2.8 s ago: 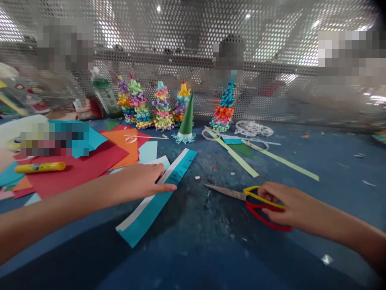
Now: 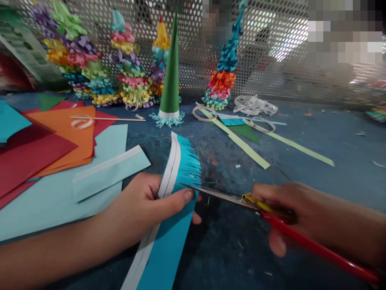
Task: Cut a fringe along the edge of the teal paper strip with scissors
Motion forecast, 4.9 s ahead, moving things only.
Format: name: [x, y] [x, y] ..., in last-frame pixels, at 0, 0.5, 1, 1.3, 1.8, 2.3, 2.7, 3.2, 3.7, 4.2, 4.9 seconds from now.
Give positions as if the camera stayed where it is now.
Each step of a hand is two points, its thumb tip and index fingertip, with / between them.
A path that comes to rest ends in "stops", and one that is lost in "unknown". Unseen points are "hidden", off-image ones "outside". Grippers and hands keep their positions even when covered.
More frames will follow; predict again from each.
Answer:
teal paper strip with white edge: [170, 214] [168, 215] [164, 210] [164, 211] [165, 213] [165, 216] [168, 215] [164, 213] [163, 213] [165, 216] [162, 212]
red and yellow scissors: [258, 208] [256, 204] [260, 207] [260, 206] [257, 205] [255, 213] [256, 209] [265, 215] [260, 212] [258, 214] [256, 209]
left hand: [201, 192]/[195, 207] [203, 190]/[197, 204] [199, 187]/[193, 211] [196, 186]/[190, 216] [198, 187]/[193, 213] [202, 195]/[195, 218] [209, 197]/[199, 214] [199, 191]/[194, 223] [199, 194]/[193, 224] [207, 200]/[200, 215] [198, 185]/[189, 213]
right hand: [254, 237]/[269, 230] [252, 235]/[273, 222] [263, 242]/[271, 225] [262, 235]/[269, 229] [253, 224]/[264, 226] [252, 246]/[267, 230] [255, 228]/[266, 231] [258, 244]/[280, 249] [254, 233]/[272, 239] [255, 235]/[268, 238] [250, 251]/[270, 224]

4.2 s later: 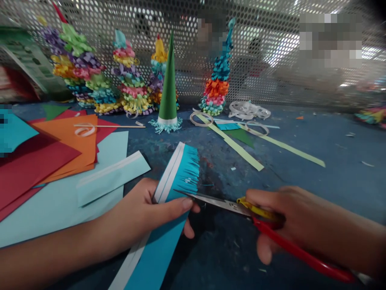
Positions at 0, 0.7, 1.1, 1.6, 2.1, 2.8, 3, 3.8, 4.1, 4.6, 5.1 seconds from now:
teal paper strip with white edge: [165, 216] [162, 212] [162, 211] [162, 216] [162, 215] [158, 212] [160, 213] [161, 216] [161, 217] [165, 213] [160, 212]
red and yellow scissors: [252, 213] [250, 209] [246, 207] [249, 212] [252, 212] [253, 213] [250, 213] [250, 212] [249, 212] [251, 209] [256, 212]
left hand: [203, 200]/[197, 215] [195, 186]/[187, 213] [197, 189]/[190, 214] [200, 197]/[195, 213] [202, 196]/[196, 209] [190, 183]/[185, 212] [193, 187]/[188, 211] [198, 194]/[190, 221] [203, 197]/[190, 225] [202, 194]/[198, 211] [193, 184]/[185, 221]
right hand: [250, 234]/[261, 236] [246, 249]/[264, 223] [237, 225]/[257, 224] [249, 241]/[264, 228] [248, 238]/[266, 232] [251, 244]/[264, 238] [248, 242]/[261, 244] [247, 232]/[262, 233] [252, 230]/[262, 234] [253, 227]/[264, 230] [258, 233]/[269, 241]

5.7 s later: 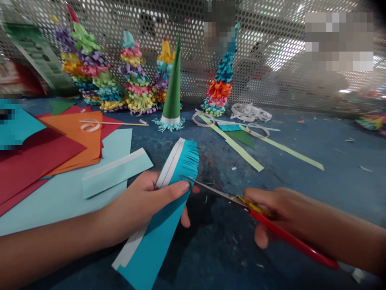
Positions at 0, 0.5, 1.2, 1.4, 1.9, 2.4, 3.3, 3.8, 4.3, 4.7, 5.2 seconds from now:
left hand: [194, 181]/[193, 197] [201, 187]/[198, 204] [197, 182]/[185, 214] [199, 182]/[190, 204] [201, 190]/[196, 206] [201, 186]/[198, 204] [192, 185]/[190, 208] [193, 186]/[186, 209] [193, 185]/[188, 204] [195, 186]/[193, 206] [200, 189]/[194, 207]
right hand: [245, 225]/[259, 229] [240, 226]/[252, 229] [251, 249]/[268, 245] [251, 245]/[261, 242] [252, 239]/[261, 233] [254, 226]/[254, 224] [248, 238]/[258, 234] [247, 235]/[259, 229] [240, 231]/[261, 230] [245, 230]/[263, 228] [244, 230]/[255, 228]

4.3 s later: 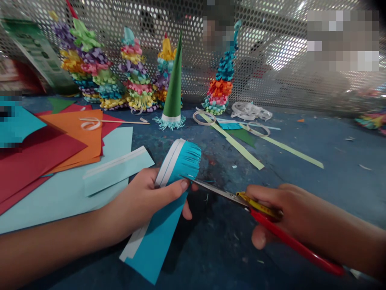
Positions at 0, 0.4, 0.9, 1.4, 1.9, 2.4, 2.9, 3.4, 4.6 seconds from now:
left hand: [194, 182]/[190, 201] [196, 183]/[194, 203] [201, 186]/[195, 204] [206, 194]/[199, 206] [205, 190]/[197, 203] [199, 182]/[194, 195] [194, 182]/[191, 200] [195, 181]/[191, 205] [206, 186]/[199, 201]
right hand: [240, 228]/[261, 227] [246, 227]/[264, 225] [244, 227]/[256, 225] [250, 229]/[259, 226] [248, 225]/[258, 225] [249, 226]/[262, 229] [245, 230]/[261, 237] [243, 228]/[262, 230] [237, 228]/[259, 225]

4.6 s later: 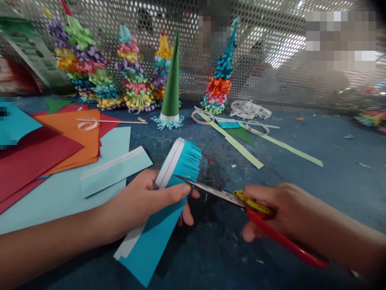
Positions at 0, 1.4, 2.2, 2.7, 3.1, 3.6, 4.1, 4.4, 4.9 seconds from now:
red and yellow scissors: [245, 205] [248, 211] [247, 210] [253, 209] [255, 211] [253, 211] [250, 206] [249, 208] [246, 208]
left hand: [204, 187]/[197, 201] [194, 184]/[188, 200] [202, 193]/[193, 208] [192, 182]/[188, 197] [191, 182]/[185, 199] [191, 184]/[183, 204] [194, 183]/[187, 201] [198, 187]/[187, 209] [199, 198]/[193, 204]
right hand: [236, 227]/[258, 224] [239, 231]/[256, 236] [241, 230]/[255, 233] [245, 230]/[260, 235] [246, 236]/[265, 243] [246, 230]/[259, 239] [248, 222]/[258, 230] [250, 227]/[257, 231] [246, 226]/[255, 228]

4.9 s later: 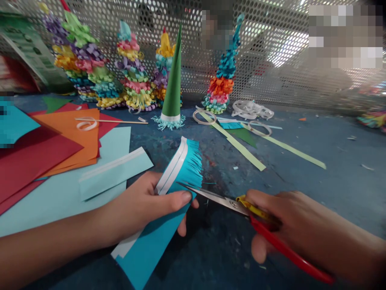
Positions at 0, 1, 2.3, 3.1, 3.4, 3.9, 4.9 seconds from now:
left hand: [202, 204]/[195, 209] [193, 181]/[189, 197] [203, 195]/[190, 221] [196, 190]/[188, 207] [194, 190]/[187, 203] [190, 186]/[185, 209] [206, 202]/[193, 211]
right hand: [249, 230]/[259, 233] [249, 240]/[259, 234] [244, 235]/[253, 238] [252, 252]/[260, 242] [255, 256]/[262, 246] [244, 245]/[260, 241] [247, 229]/[255, 230]

